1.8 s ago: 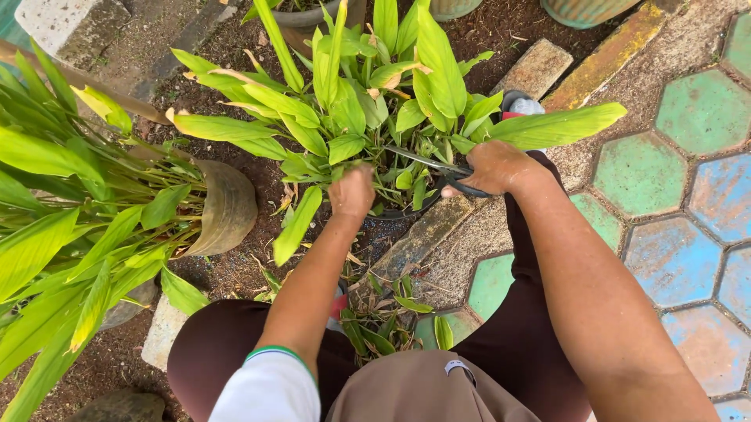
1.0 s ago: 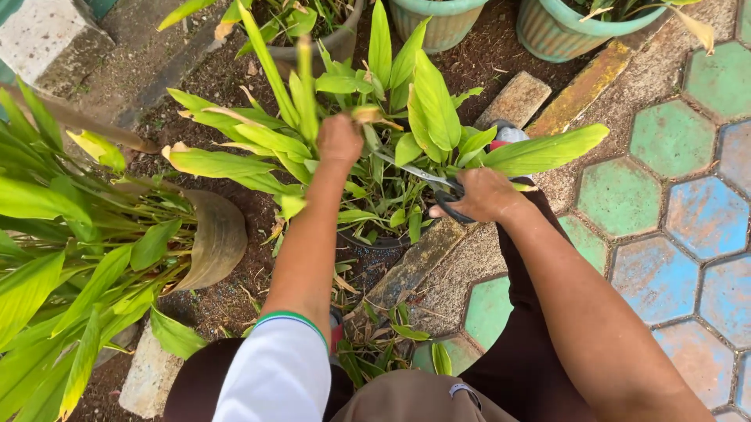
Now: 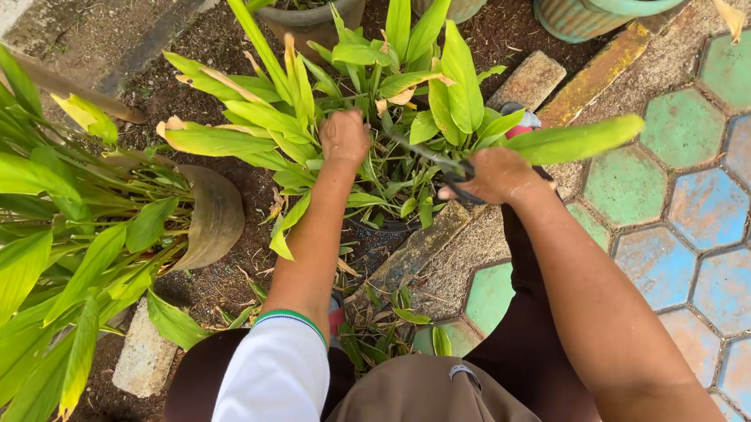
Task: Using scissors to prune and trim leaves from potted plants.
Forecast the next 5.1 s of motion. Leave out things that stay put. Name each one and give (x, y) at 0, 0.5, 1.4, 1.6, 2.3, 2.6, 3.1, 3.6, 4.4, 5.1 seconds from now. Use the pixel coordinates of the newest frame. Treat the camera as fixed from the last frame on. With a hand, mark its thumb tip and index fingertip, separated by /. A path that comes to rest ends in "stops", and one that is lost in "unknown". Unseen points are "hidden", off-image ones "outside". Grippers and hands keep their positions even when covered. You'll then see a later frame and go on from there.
black-handled scissors: (441, 162) (446, 164) (431, 152) (435, 149) (445, 153) (449, 127) (429, 149) (305, 313) (314, 234) (293, 254)
withered yellow-green leaf: (408, 84) (374, 84) (328, 65) (341, 69) (330, 60) (420, 188) hidden hidden hidden hidden
left hand: (367, 130)/(360, 119) (373, 98)/(373, 89) (359, 92)/(360, 102) (369, 101)/(371, 107) (365, 108)/(369, 114) (394, 223)/(388, 227) (227, 254)/(227, 244) (246, 176)/(242, 159) (236, 188)/(239, 184) (229, 192)/(221, 186)
right hand: (438, 199)/(478, 184) (429, 182)/(475, 167) (429, 167)/(454, 153) (439, 165)/(463, 140) (440, 173)/(475, 145) (441, 164)/(479, 135) (421, 194)/(454, 177) (317, 347)/(332, 325) (312, 235)/(332, 256) (289, 266)/(316, 269)

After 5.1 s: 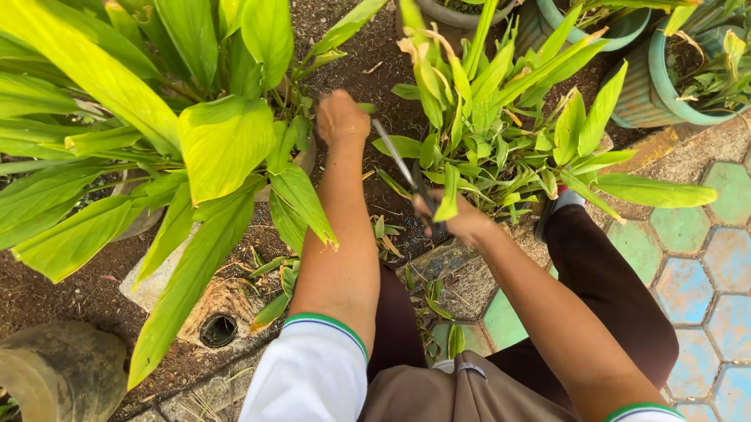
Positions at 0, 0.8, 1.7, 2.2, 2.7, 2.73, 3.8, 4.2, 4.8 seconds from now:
black-handled scissors: (417, 188) (589, 174) (546, 208) (544, 188) (544, 190) (544, 189) (514, 198) (498, 194) (506, 194)
left hand: (366, 115)/(359, 108) (460, 141)/(456, 132) (414, 130)/(404, 121) (472, 178)/(466, 174) (449, 162)/(430, 145) (449, 164)/(430, 145) (443, 165)/(443, 164) stops
right hand: (417, 194)/(424, 210) (594, 221)/(588, 205) (556, 239)/(570, 233) (540, 211)/(565, 221) (544, 218)/(565, 222) (543, 218)/(566, 224) (517, 212)/(531, 232) (499, 199)/(505, 228) (509, 196)/(513, 229)

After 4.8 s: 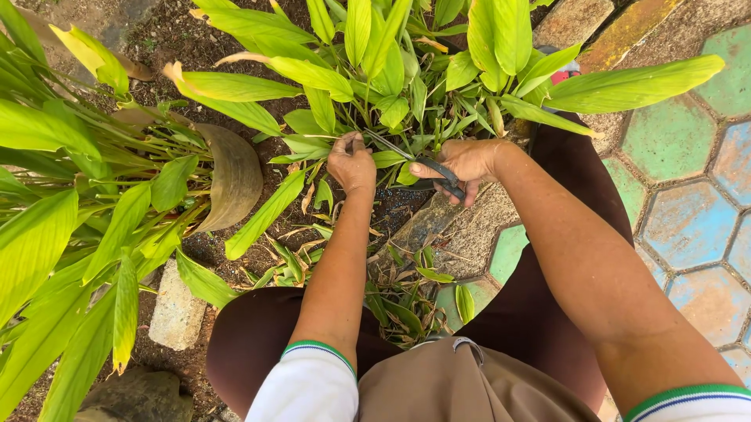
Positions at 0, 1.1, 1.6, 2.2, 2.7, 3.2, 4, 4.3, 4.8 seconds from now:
left hand: (358, 137)/(360, 136) (369, 126)/(367, 113) (366, 126)/(365, 111) (368, 126)/(356, 100) (369, 128)/(354, 101) (367, 130)/(356, 104) (365, 132)/(368, 106) stops
right hand: (412, 170)/(445, 192) (411, 174)/(464, 184) (411, 175)/(465, 183) (419, 185)/(470, 182) (419, 186)/(474, 182) (419, 184)/(466, 181) stops

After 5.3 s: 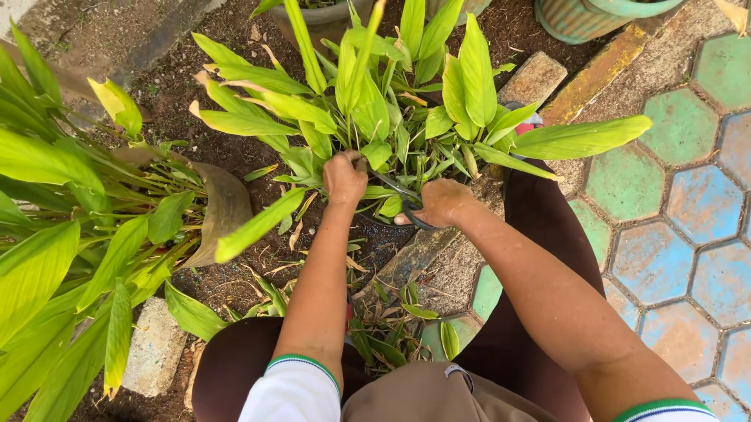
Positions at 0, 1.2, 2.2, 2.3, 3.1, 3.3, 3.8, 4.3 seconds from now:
black-handled scissors: (401, 191) (437, 184) (448, 187) (440, 186) (358, 208) (365, 209) (379, 198) (373, 207)
leaf piece with a long dry tip: (246, 87) (246, 87) (246, 87) (246, 87) (246, 87) (261, 117) (279, 116) (279, 138)
left hand: (362, 162)/(361, 154) (416, 222)/(406, 223) (316, 121)/(316, 121) (284, 114)/(286, 113) (292, 134)/(293, 136) (280, 125)/(279, 112) (305, 104)/(307, 96) (305, 118)/(311, 127)
right hand: (394, 225)/(441, 214) (439, 210)/(478, 196) (458, 222)/(487, 212) (448, 224)/(462, 217) (370, 221)/(374, 236) (376, 230)/(383, 241) (407, 208)/(391, 229) (402, 224)/(392, 246)

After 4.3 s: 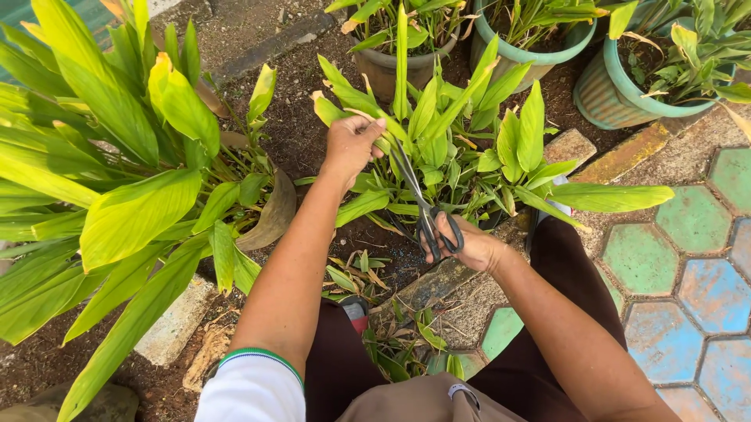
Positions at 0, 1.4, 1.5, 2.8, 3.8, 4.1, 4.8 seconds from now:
black-handled scissors: (421, 202) (439, 212) (438, 207) (371, 199) (431, 121) (443, 115) (425, 116)
leaf piece with a long dry tip: (370, 123) (387, 150) (395, 152) hidden hidden hidden hidden
left hand: (383, 121)/(384, 130) (391, 153)/(387, 153) (400, 158)/(396, 155) (337, 108)/(316, 90) (317, 104)/(312, 98) (341, 88)/(345, 74) (367, 63)/(369, 63)
right hand: (446, 216)/(427, 243) (433, 250)/(470, 232) (432, 250)/(469, 231) (410, 208)/(371, 241) (428, 131)/(434, 151) (450, 143)/(481, 123) (425, 151)/(469, 131)

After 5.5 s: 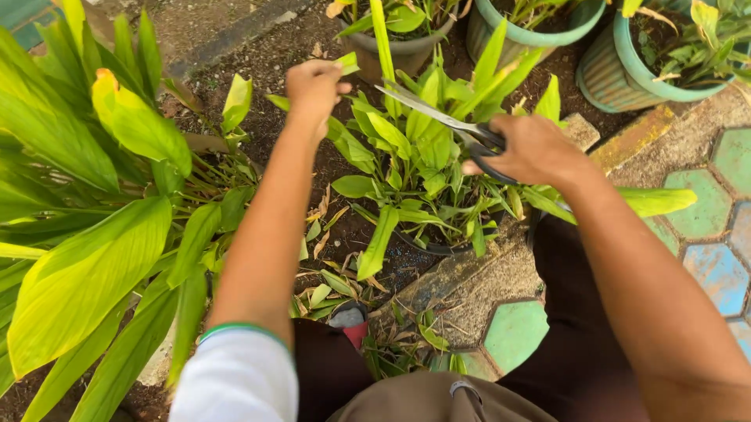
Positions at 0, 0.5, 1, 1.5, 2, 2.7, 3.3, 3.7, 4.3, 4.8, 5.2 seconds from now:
black-handled scissors: (458, 128) (483, 209) (456, 207) (451, 206) (522, 167) (522, 212) (516, 216) (512, 218) (566, 188) (676, 182) (605, 195)
pile of leaf clippings: (329, 279) (329, 279) (329, 279) (329, 279) (329, 279) (329, 279) (328, 261) (323, 259) (328, 295) (381, 294) (356, 303)
left hand: (335, 79)/(337, 79) (326, 192)/(325, 184) (380, 161)/(372, 158) (399, 173)/(398, 167) (311, 232)/(309, 230) (313, 194)/(290, 173) (361, 252)/(360, 232) (312, 239)/(302, 215) (369, 240)/(364, 227) (413, 261)/(411, 268) (393, 250)/(391, 251)
right hand: (466, 172)/(506, 155) (491, 244)/(520, 221) (463, 245)/(496, 218) (455, 238)/(487, 218) (505, 215)/(530, 195) (526, 246)/(550, 228) (522, 254)/(539, 228) (520, 251)/(538, 227) (535, 245)/(554, 223) (658, 210)/(629, 189) (586, 232)/(614, 218)

